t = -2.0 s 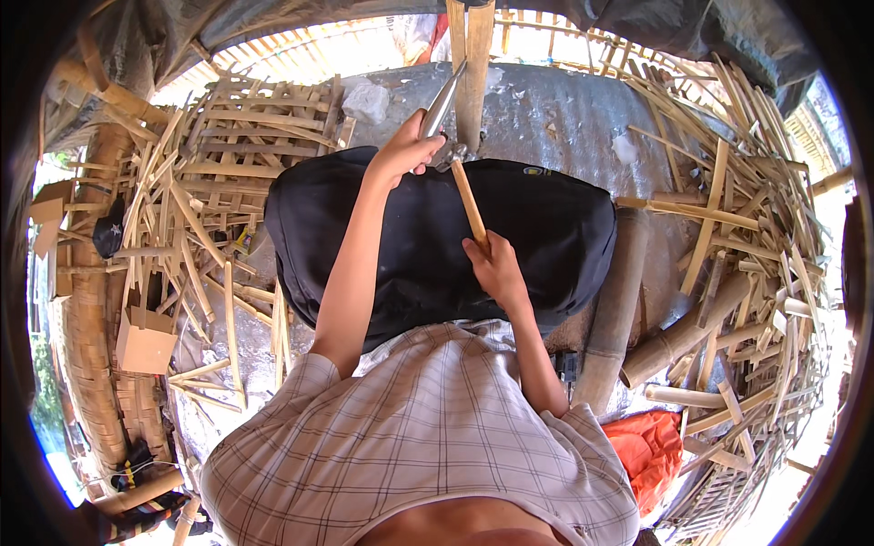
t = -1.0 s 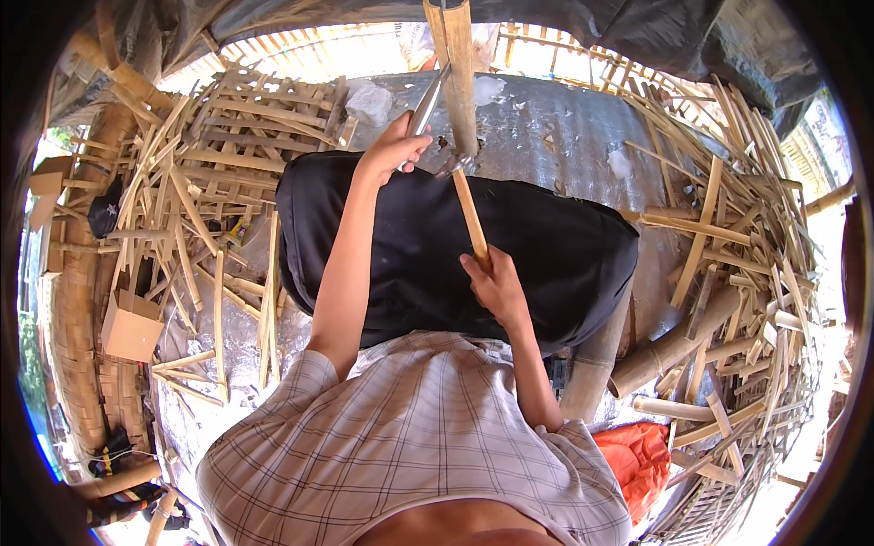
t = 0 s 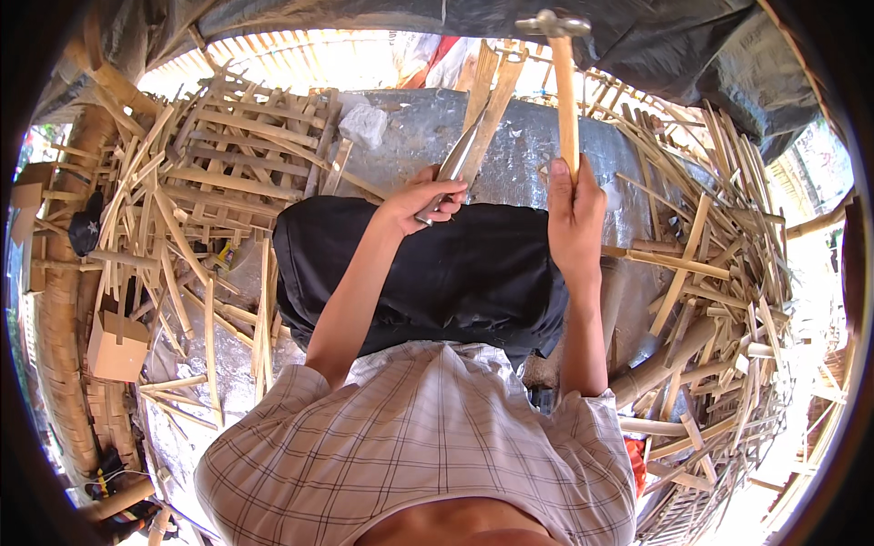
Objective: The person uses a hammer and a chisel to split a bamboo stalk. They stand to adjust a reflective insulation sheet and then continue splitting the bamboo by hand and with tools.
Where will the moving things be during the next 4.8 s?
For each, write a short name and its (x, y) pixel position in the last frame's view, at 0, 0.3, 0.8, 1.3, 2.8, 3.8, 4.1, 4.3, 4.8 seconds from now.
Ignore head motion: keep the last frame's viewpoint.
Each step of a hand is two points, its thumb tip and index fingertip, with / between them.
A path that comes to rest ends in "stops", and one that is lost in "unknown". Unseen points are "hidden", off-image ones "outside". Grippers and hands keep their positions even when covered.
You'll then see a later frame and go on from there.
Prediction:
wooden-handled hammer: (567, 106) (512, 156) (561, 126) (595, 138) (523, 155) (547, 159) (530, 146) (502, 185) (495, 183)
metal chisel blade: (457, 154) (462, 164) (463, 165) (461, 166) (466, 176) (462, 180) (462, 185) (463, 188) (462, 197)
split bamboo half, narrower: (497, 109) (506, 105) (499, 104) (497, 103) (511, 102) (496, 111) (494, 122) (505, 109) (520, 120)
left hand: (464, 185)/(460, 182) (471, 197)/(463, 193) (476, 195)/(468, 190) (475, 194)/(467, 191) (475, 203)/(467, 199) (471, 207)/(461, 203) (473, 215)/(463, 211) (475, 213)/(464, 209) (473, 228)/(463, 223)
right hand: (552, 165)/(557, 184) (522, 194)/(535, 211) (544, 191)/(551, 203) (545, 180)/(554, 192) (530, 194)/(542, 207) (525, 194)/(536, 202) (524, 198)/(536, 207) (512, 212)/(524, 221) (508, 214)/(521, 223)

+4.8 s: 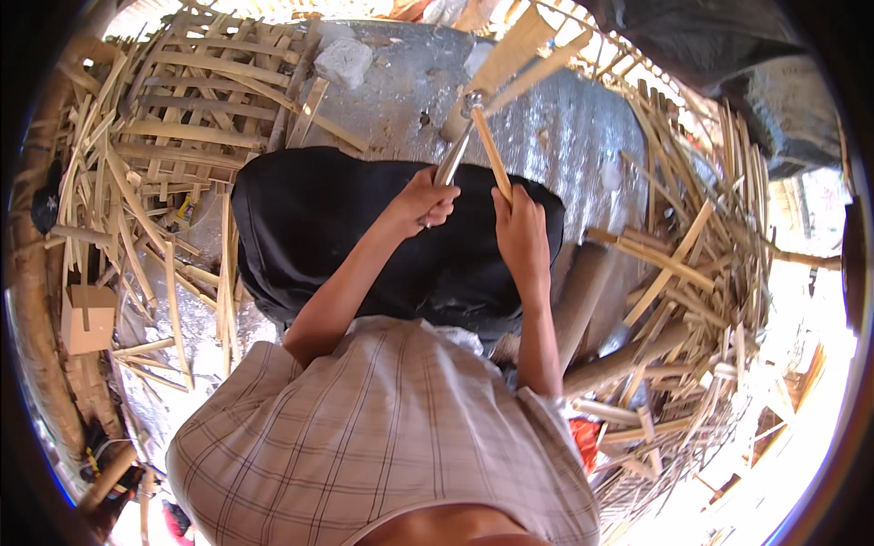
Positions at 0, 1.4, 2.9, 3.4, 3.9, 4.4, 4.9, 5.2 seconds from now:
wooden-handled hammer: (492, 154) (489, 134) (462, 155) stops
metal chisel blade: (451, 161) (424, 179) (334, 180) (332, 172) (323, 172) (341, 173) (354, 183) (355, 180)
split bamboo half, wider: (497, 68) (365, 95) (351, 102) (433, 120) (713, 282) (685, 272) stops
split bamboo half, narrower: (530, 79) (407, 77) (407, 77) (407, 77) (407, 77) (407, 77) (413, 65) (417, 72)
left hand: (458, 198)/(447, 191) (435, 209)/(425, 203) (311, 240)/(318, 230) (313, 228)/(319, 218) (302, 213)/(309, 205) (322, 214)/(329, 207) (329, 230)/(332, 225) (329, 231)/(335, 225)
right hand: (502, 194)/(514, 205) (476, 159)/(480, 172) (366, 124)/(375, 96) (439, 131)/(442, 114) (708, 330)/(727, 319) (620, 265)/(633, 253) (416, 112)/(435, 95) (422, 112)/(445, 103)

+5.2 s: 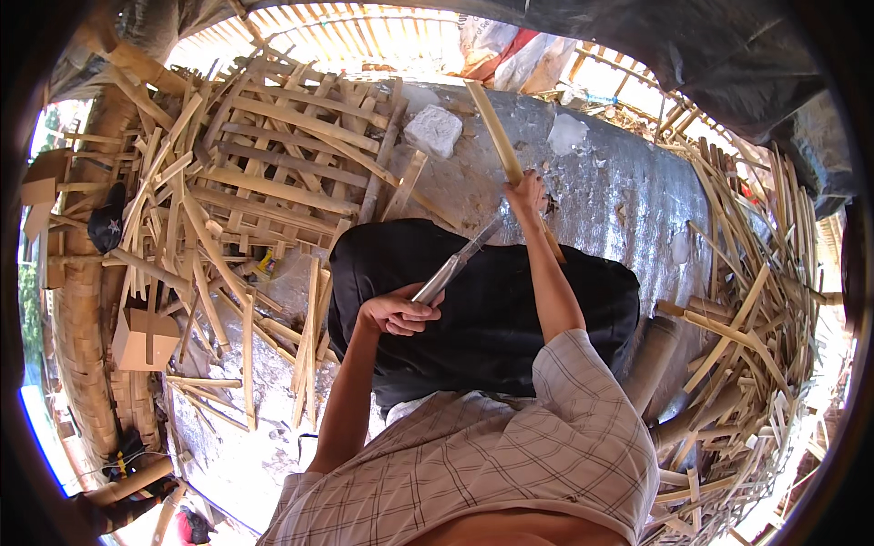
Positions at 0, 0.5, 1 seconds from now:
split bamboo half, narrower: (500, 143) (528, 98) (527, 133)
right hand: (506, 185)/(527, 176) (510, 155)/(537, 124) (513, 161)/(533, 138)

